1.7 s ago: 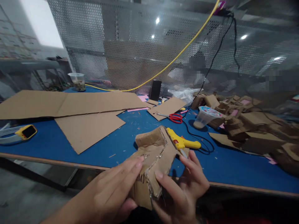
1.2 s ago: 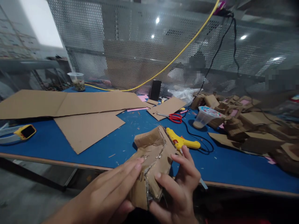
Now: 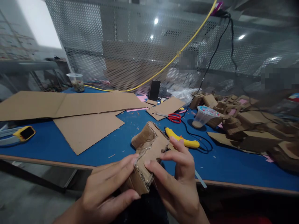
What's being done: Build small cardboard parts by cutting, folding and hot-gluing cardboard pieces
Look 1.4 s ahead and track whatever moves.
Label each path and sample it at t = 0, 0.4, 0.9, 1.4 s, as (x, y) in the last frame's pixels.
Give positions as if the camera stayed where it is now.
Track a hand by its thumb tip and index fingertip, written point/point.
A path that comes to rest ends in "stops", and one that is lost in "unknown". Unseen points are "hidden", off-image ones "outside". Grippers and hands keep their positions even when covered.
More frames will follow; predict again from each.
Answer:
L-shaped glued cardboard part: (149, 153) (140, 140) (144, 142) (139, 143)
left hand: (134, 191)/(137, 161) (139, 166)/(136, 145) (147, 170)/(146, 153) (140, 162)/(142, 156)
right hand: (157, 171)/(144, 167) (144, 149)/(135, 144) (150, 148)/(139, 147) (146, 147)/(134, 142)

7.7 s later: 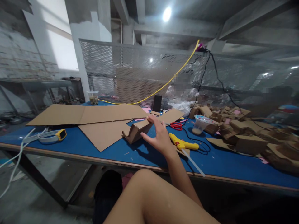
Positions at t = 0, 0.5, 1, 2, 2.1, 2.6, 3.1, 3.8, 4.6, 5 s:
L-shaped glued cardboard part: (138, 131) (137, 131) (137, 131) (141, 127) (140, 125) (149, 106) (156, 89) (153, 79) (160, 88) (162, 89)
red-handled scissors: (174, 126) (174, 126) (174, 126) hidden hidden (172, 124) (172, 124) (162, 114) stops
right hand: (141, 133)/(145, 117) (142, 133)/(145, 118) (146, 133)/(141, 120) (156, 131)/(151, 111) (160, 128)/(155, 108) (171, 129)/(171, 127) (171, 125)/(171, 123) (157, 116)/(158, 115) (156, 113)/(157, 117) (155, 113)/(158, 116)

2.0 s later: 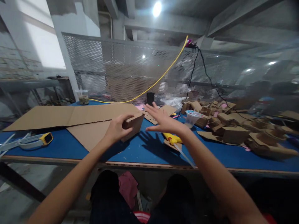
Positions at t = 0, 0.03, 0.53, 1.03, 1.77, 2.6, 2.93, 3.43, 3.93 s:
L-shaped glued cardboard part: (133, 126) (132, 124) (140, 104) (147, 87) (143, 77) (151, 86) (152, 87) (155, 88) (157, 89)
red-handled scissors: hidden hidden (164, 122) (165, 121) (154, 112) stops
left hand: (131, 127)/(134, 118) (131, 125)/(132, 115) (138, 100)/(133, 92) (139, 80)/(136, 77) (136, 73)/(131, 69) (144, 82)/(140, 79) unknown
right hand: (148, 130)/(142, 109) (152, 126)/(147, 106) (164, 127)/(164, 124) (164, 122)/(164, 120) (148, 115)/(151, 113) (148, 111)/(149, 115) (147, 111)/(150, 114) (148, 111)/(152, 114) (149, 112)/(148, 113)

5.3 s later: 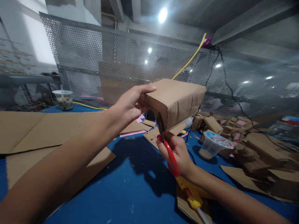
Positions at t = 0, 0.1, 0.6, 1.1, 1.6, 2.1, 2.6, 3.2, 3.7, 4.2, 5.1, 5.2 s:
L-shaped glued cardboard part: (174, 101) (172, 102) (170, 102) (176, 92) (190, 97) (179, 94) (184, 90) (170, 92) (169, 90) (169, 88) (167, 92) (166, 92)
red-handled scissors: (166, 145) (166, 145) (166, 144) (178, 131) (180, 128) (178, 130) (183, 126) (178, 135) (181, 139) (188, 139) (186, 137) (185, 136)
left hand: (156, 89)/(152, 85) (155, 89)/(151, 86) (155, 91)/(151, 87) (159, 80)/(157, 92) (192, 150)/(178, 131) (190, 155)/(177, 137) (161, 98)/(151, 92) (156, 93)/(143, 79) (158, 96)/(142, 73) (158, 91)/(140, 70) (155, 94)/(140, 78) (154, 93)/(139, 77)
right hand: (155, 142)/(161, 147) (154, 141)/(162, 146) (154, 141)/(161, 147) (168, 123)/(167, 133) (175, 119)/(172, 132) (170, 123)/(171, 136) (181, 116)/(170, 129) (173, 127)/(164, 142) (177, 134)/(167, 149) (198, 129)/(170, 153) (179, 127)/(172, 149) (178, 125)/(174, 146)

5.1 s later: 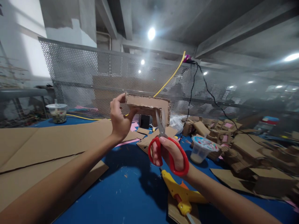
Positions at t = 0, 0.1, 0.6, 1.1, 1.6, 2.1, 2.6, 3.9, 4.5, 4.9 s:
L-shaped glued cardboard part: (150, 105) (150, 105) (148, 104) (147, 104) (146, 109) (131, 122) (136, 133) (150, 142) (148, 140) (148, 139)
red-handled scissors: (165, 144) (165, 143) (168, 139) (167, 138) (163, 137) (153, 143) (157, 152) (172, 157) stops
left hand: (140, 107)/(127, 94) (139, 107)/(126, 94) (137, 103)/(123, 92) (137, 101)/(125, 93) (137, 104)/(132, 100) (131, 114)/(128, 110) (137, 124)/(130, 121) (156, 136)/(150, 130) (153, 134)/(148, 129) (150, 132)/(145, 128)
right hand: (159, 136)/(156, 156) (158, 135)/(158, 153) (181, 128)/(158, 149) (179, 124)/(153, 148) (171, 126)/(149, 142) (159, 130)/(140, 151) (152, 139)/(147, 166) (176, 148)/(170, 155) (177, 146)/(172, 157) (177, 143)/(166, 155)

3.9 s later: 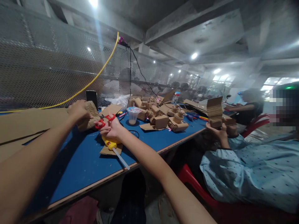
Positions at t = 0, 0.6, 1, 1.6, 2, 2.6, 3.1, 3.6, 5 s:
L-shaped glued cardboard part: (89, 117) (88, 116) (88, 116) (90, 116) (83, 119) (77, 119) (73, 121) (73, 121) (37, 145)
red-handled scissors: (104, 121) (104, 120) (104, 121) (126, 108) (116, 130) stops
yellow hot glue gun: (110, 143) (110, 143) (110, 143) (110, 143) (110, 143) (112, 143) (119, 126) (121, 136) (114, 142)
small square cardboard scrap: (111, 150) (111, 150) (111, 150) (111, 150) (111, 150) (111, 150) (107, 150) (104, 151) (94, 152)
left hand: (95, 111)/(89, 108) (92, 111)/(88, 107) (90, 110)/(85, 107) (92, 112)/(89, 109) (88, 113)/(86, 108) (88, 122)/(91, 110) (102, 166)/(100, 165) (97, 172)/(100, 166) (33, 151)/(45, 135)
right hand: (108, 115)/(98, 119) (108, 114)/(100, 119) (109, 112)/(96, 120) (117, 104)/(117, 111) (115, 120)/(117, 117) (122, 147)/(114, 141) (118, 133)/(119, 131) (122, 136)/(127, 146) (102, 162)/(99, 160)

